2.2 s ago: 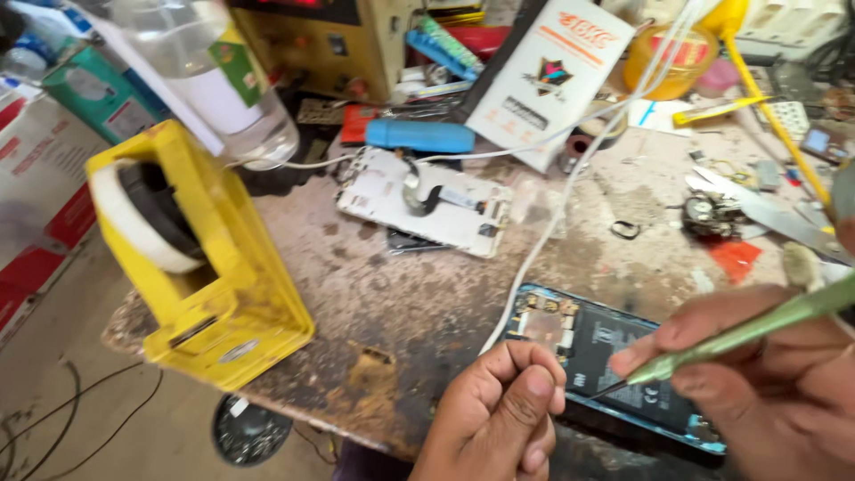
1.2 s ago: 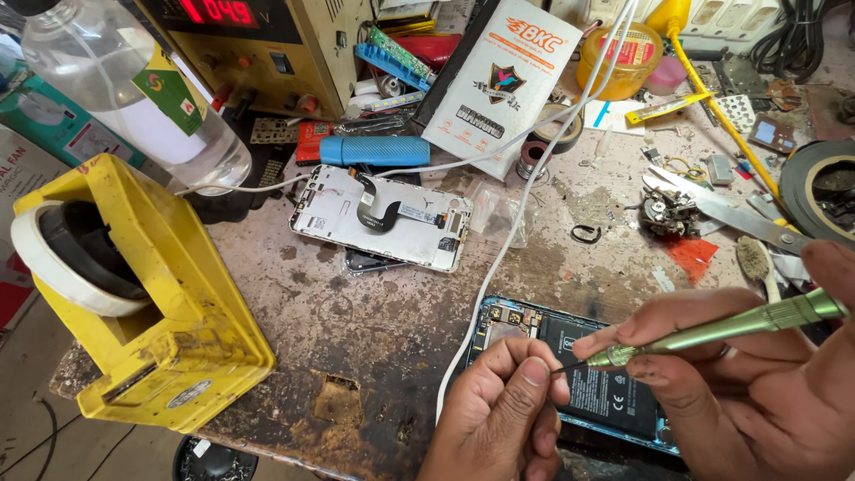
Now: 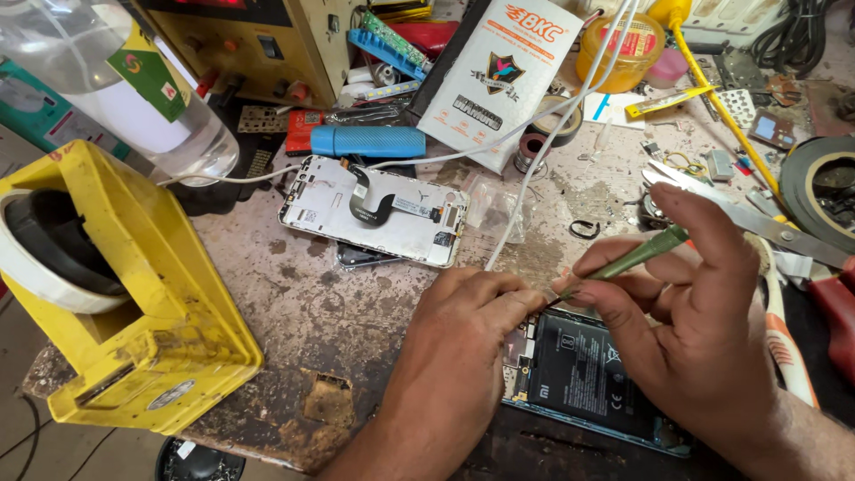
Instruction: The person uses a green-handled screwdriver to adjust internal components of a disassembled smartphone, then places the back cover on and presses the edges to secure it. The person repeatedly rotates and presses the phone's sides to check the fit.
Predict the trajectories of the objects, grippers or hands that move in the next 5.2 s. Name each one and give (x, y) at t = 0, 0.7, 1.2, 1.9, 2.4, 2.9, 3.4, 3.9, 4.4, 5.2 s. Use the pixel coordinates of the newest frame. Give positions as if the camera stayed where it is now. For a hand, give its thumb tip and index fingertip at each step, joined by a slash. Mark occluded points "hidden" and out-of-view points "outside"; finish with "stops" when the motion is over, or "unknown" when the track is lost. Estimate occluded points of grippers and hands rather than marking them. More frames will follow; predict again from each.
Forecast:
green-handled screwdriver: (631, 258) (613, 241) (595, 237) (568, 269) (579, 283) (580, 269) (567, 271) (561, 270) (554, 275) (584, 267)
left hand: (495, 330)/(539, 292) (472, 338)/(523, 294) (480, 332)/(517, 293) (491, 324)/(484, 250) (494, 335)/(479, 255) (494, 334)/(475, 252) (486, 332)/(476, 252) (486, 334)/(479, 255) (480, 335)/(477, 256) (484, 333)/(473, 251)
right hand: (591, 297)/(661, 203) (586, 278)/(654, 170) (567, 282)/(621, 177) (551, 306)/(564, 222) (562, 313)/(544, 209) (544, 304)/(527, 198) (539, 310)/(521, 202) (539, 299)/(507, 198) (534, 314)/(495, 213) (561, 296)/(558, 180)

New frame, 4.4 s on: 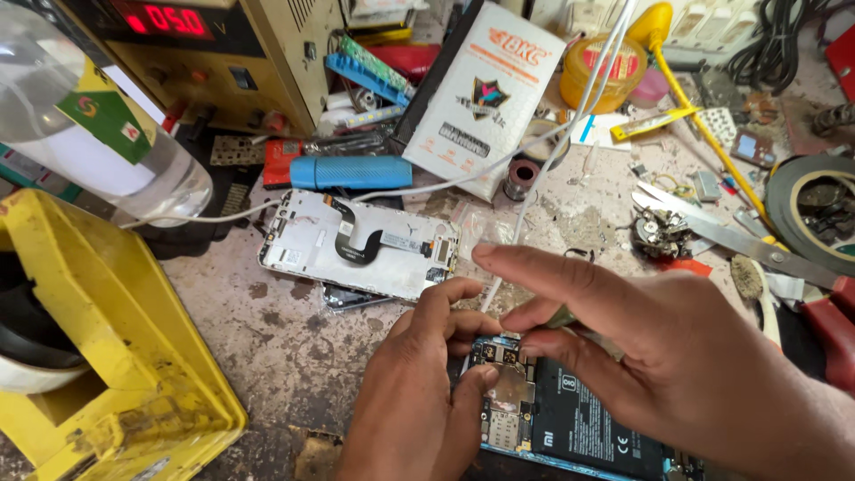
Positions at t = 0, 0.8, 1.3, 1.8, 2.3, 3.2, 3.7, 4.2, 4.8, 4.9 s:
green-handled screwdriver: (558, 318) (588, 306) (617, 353) (675, 306) (677, 312) (675, 318) (677, 319) (677, 314) (669, 308) (666, 311)
opened blue smartphone body: (577, 412) (579, 411) (581, 412) (608, 366) (613, 375) stops
left hand: (479, 373)/(471, 288) (483, 371)/(467, 283) (505, 397)/(479, 312) (547, 363)/(556, 315) (553, 369)/(553, 325) (557, 368)/(536, 287) (556, 380)/(540, 267) (540, 384)/(523, 267) (490, 392)/(528, 267) (490, 391)/(524, 267)
right hand: (538, 358)/(492, 254) (565, 337)/(556, 215) (624, 439)/(615, 332) (654, 340)/(641, 326) (656, 348)/(646, 326) (653, 357)/(643, 332) (656, 356)/(643, 330) (658, 353)/(646, 327) (636, 346)/(647, 326) (634, 347)/(645, 324)

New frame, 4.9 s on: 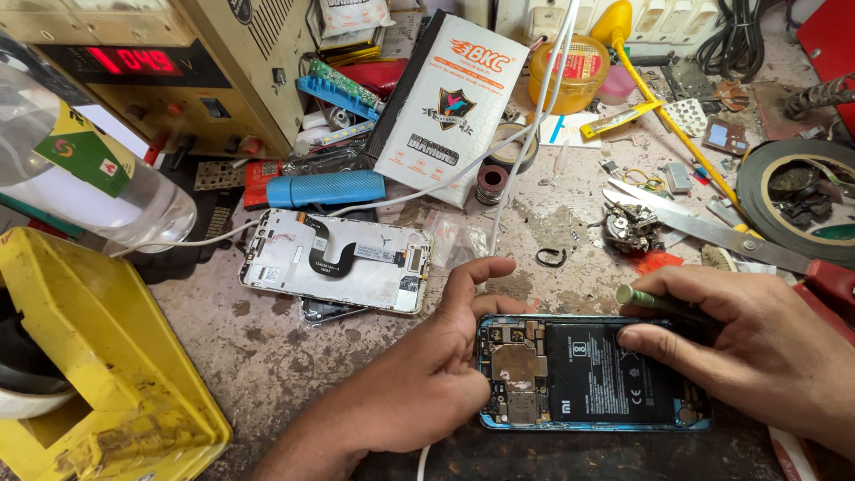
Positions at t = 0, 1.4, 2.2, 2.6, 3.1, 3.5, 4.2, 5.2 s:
green-handled screwdriver: (652, 302) (653, 307) (663, 313) (706, 385) (677, 379) (647, 296) (713, 210) (746, 222)
opened blue smartphone body: (593, 373) (591, 379) (590, 384) (590, 388) (597, 393) (586, 394) (594, 420) (594, 420)
white phone screen panel with flex cable: (335, 262) (335, 262) (335, 262) (335, 262) (335, 262) (335, 262) (335, 262) (334, 243)
left hand: (473, 392)/(504, 268) (485, 348)/(493, 272) (512, 354)/(517, 295) (533, 374)/(533, 293) (537, 370)/(528, 279) (526, 372)/(531, 307) (513, 353)/(501, 347) (313, 241)/(265, 184)
right hand: (622, 340)/(633, 317) (620, 346)/(630, 327) (638, 357)/(640, 329) (653, 384)/(625, 333) (653, 389)/(604, 336) (666, 326)/(634, 274) (726, 214)/(733, 197) (668, 275)/(665, 249)

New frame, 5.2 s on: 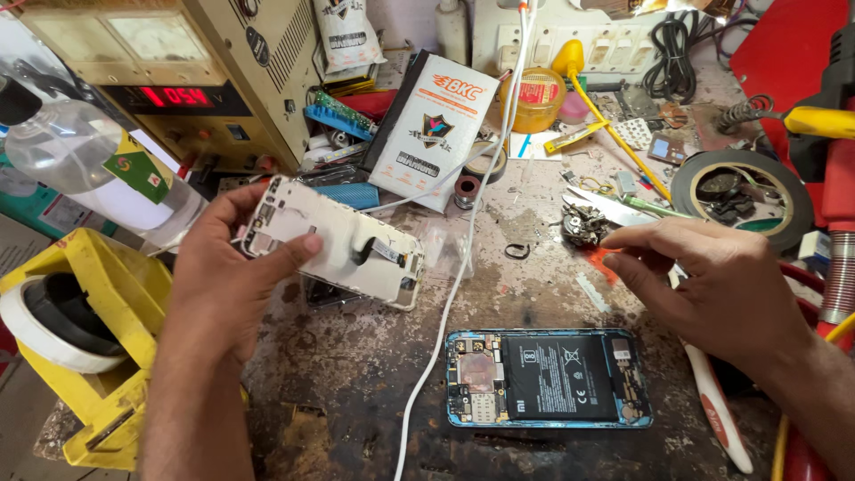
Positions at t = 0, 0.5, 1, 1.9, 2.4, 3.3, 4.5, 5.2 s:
opened blue smartphone body: (548, 378) (548, 378) (548, 378) (519, 373) (472, 361) (486, 392) stops
white phone screen panel with flex cable: (334, 243) (583, 301) (615, 307) (585, 345) (560, 352) (544, 345) stops
left hand: (316, 240)/(276, 194) (518, 297)/(502, 237) (491, 367)/(472, 324) (507, 407)/(509, 372) (515, 446)/(516, 397) (508, 431)/(500, 402) (499, 438)/(495, 418) (515, 429)/(501, 427)
right hand: (615, 264)/(613, 242) (736, 382)/(608, 275) (612, 392)/(598, 244) (576, 403)/(581, 259) (569, 415)/(549, 287) (548, 404)/(543, 280) (549, 408)/(551, 280) (548, 406)/(556, 278)

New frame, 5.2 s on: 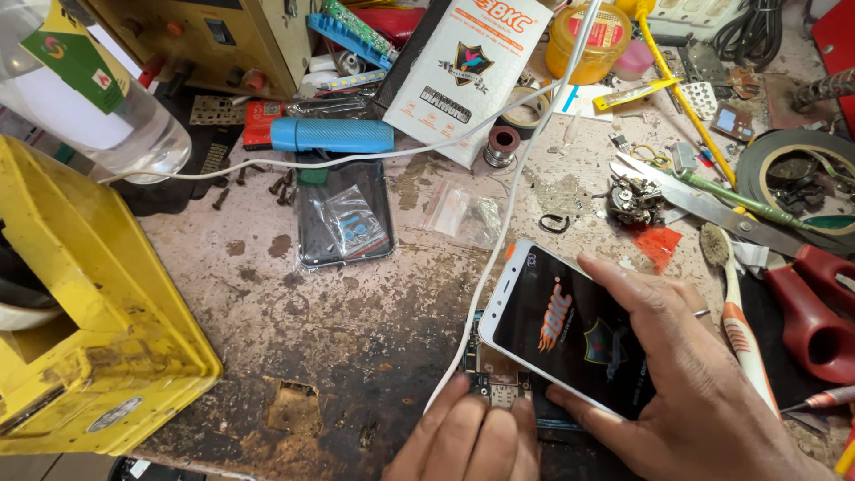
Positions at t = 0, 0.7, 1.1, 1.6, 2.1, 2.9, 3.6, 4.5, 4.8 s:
opened blue smartphone body: (508, 374) (509, 376) (512, 381) (511, 385) (512, 384) (511, 386) (512, 387) (522, 400) (528, 415)
white phone screen panel with flex cable: (572, 331) (568, 330) (566, 332) (568, 334) (568, 334) (568, 333) (565, 335) (564, 343) (560, 352)
left hand: (531, 420)/(516, 417) (521, 422)/(518, 409) (529, 409)/(517, 422) (527, 405)/(515, 424) (523, 402)/(514, 422) (533, 424)/(515, 409) (528, 407)/(521, 413) (496, 426)/(465, 277) (497, 421)/(460, 242)
right hand: (569, 398)/(601, 261) (562, 401)/(589, 261) (566, 399)/(593, 260) (570, 404)/(594, 265) (568, 405)/(592, 264) (569, 401)/(593, 260) (563, 403)/(588, 260) (570, 429)/(574, 243) (576, 433)/(567, 260)

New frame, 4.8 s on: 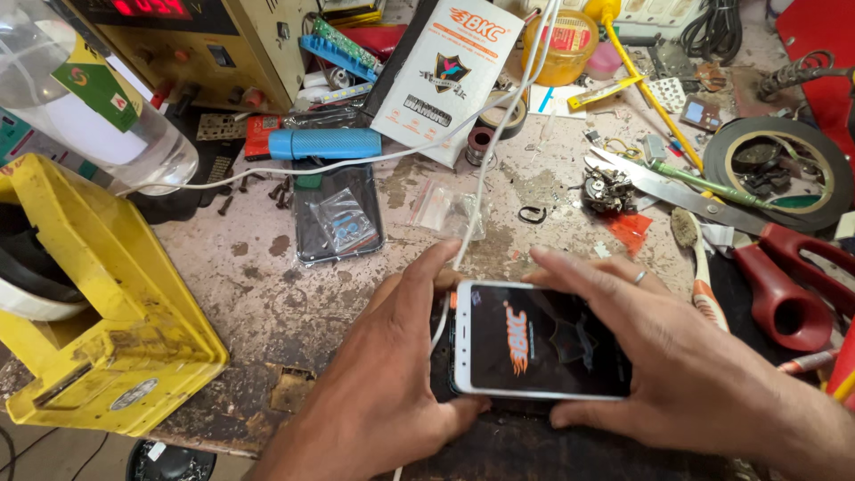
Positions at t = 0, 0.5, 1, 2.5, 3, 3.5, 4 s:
opened blue smartphone body: (514, 398) (504, 309) (555, 347) (572, 289) (558, 313) (559, 319) (559, 325)
white phone screen panel with flex cable: (545, 339) (538, 364) (543, 384) (624, 266) (612, 282) stops
left hand: (485, 404)/(443, 237) (487, 417)/(447, 272) (490, 401)/(494, 344) (603, 352)/(607, 201) (585, 357)/(589, 220) (582, 361)/(587, 227) (579, 363)/(587, 228)
right hand: (563, 416)/(548, 252) (575, 410)/(556, 303) (597, 377)/(578, 339) (615, 349)/(664, 186) (598, 363)/(643, 192) stops

